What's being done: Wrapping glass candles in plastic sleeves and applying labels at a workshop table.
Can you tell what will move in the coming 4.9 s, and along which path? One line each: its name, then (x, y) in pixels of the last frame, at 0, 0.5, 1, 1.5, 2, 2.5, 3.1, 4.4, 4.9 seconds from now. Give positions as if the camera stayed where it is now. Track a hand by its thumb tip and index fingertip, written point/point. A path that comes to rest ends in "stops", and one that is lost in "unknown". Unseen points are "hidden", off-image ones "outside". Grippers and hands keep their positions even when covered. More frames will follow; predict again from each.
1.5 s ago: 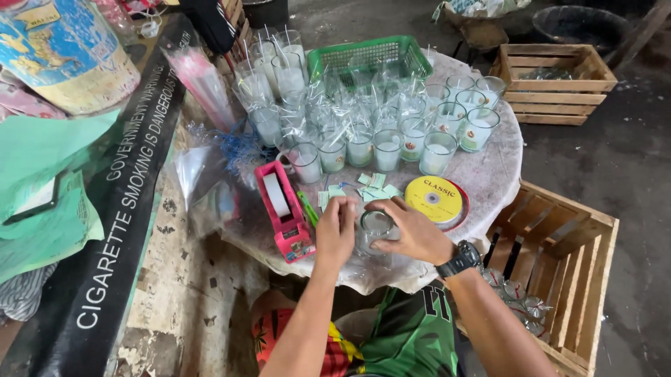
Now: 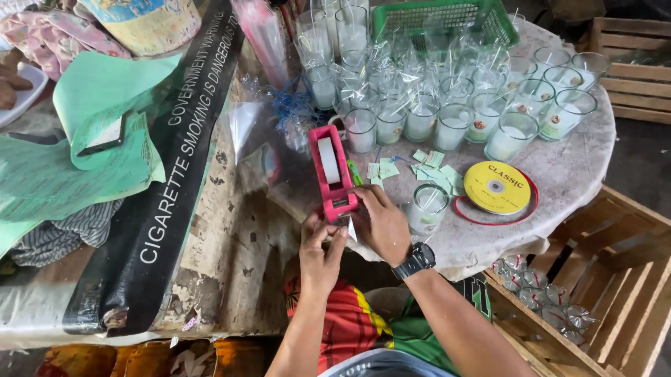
piece of clear tape: (350, 228) (371, 223) (395, 217) (423, 210) (430, 208) hidden hidden hidden hidden
left hand: (343, 231)/(346, 234) (322, 226)/(320, 229) (321, 231)/(326, 233) (408, 218)/(411, 217) (418, 214)/(430, 212) (425, 216)/(430, 206) (431, 211)/(423, 207) (422, 184)/(420, 185) (416, 184)/(413, 187)
right hand: (349, 213)/(350, 193) (360, 219)/(360, 191) (460, 219)/(457, 180) (420, 222)/(427, 193) (424, 234)/(432, 196) (429, 217)/(431, 197) (425, 215)/(425, 195) (419, 221)/(422, 182) (419, 221)/(429, 186)

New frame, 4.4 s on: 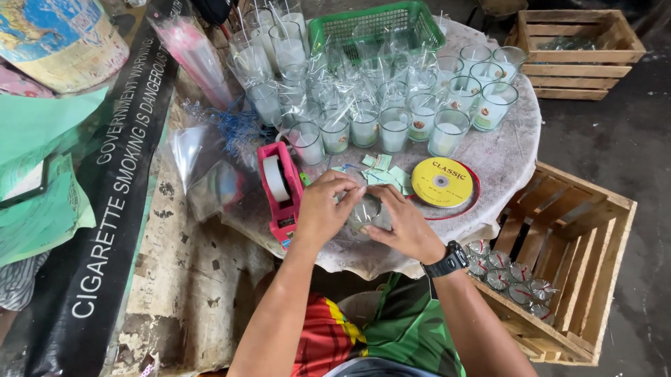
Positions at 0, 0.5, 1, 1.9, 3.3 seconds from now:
glass candle in clear plastic sleeve: (364, 209) (363, 215) (362, 214) (363, 213) (438, 219)
left hand: (363, 191)/(361, 191) (360, 191)/(359, 194) (343, 176)/(350, 182) (399, 250)/(371, 206) (450, 202)/(454, 191)
right hand: (366, 227)/(363, 188) (366, 227)/(370, 191) (365, 231)/(354, 191) (364, 232)/(359, 190) (423, 240)/(429, 196)

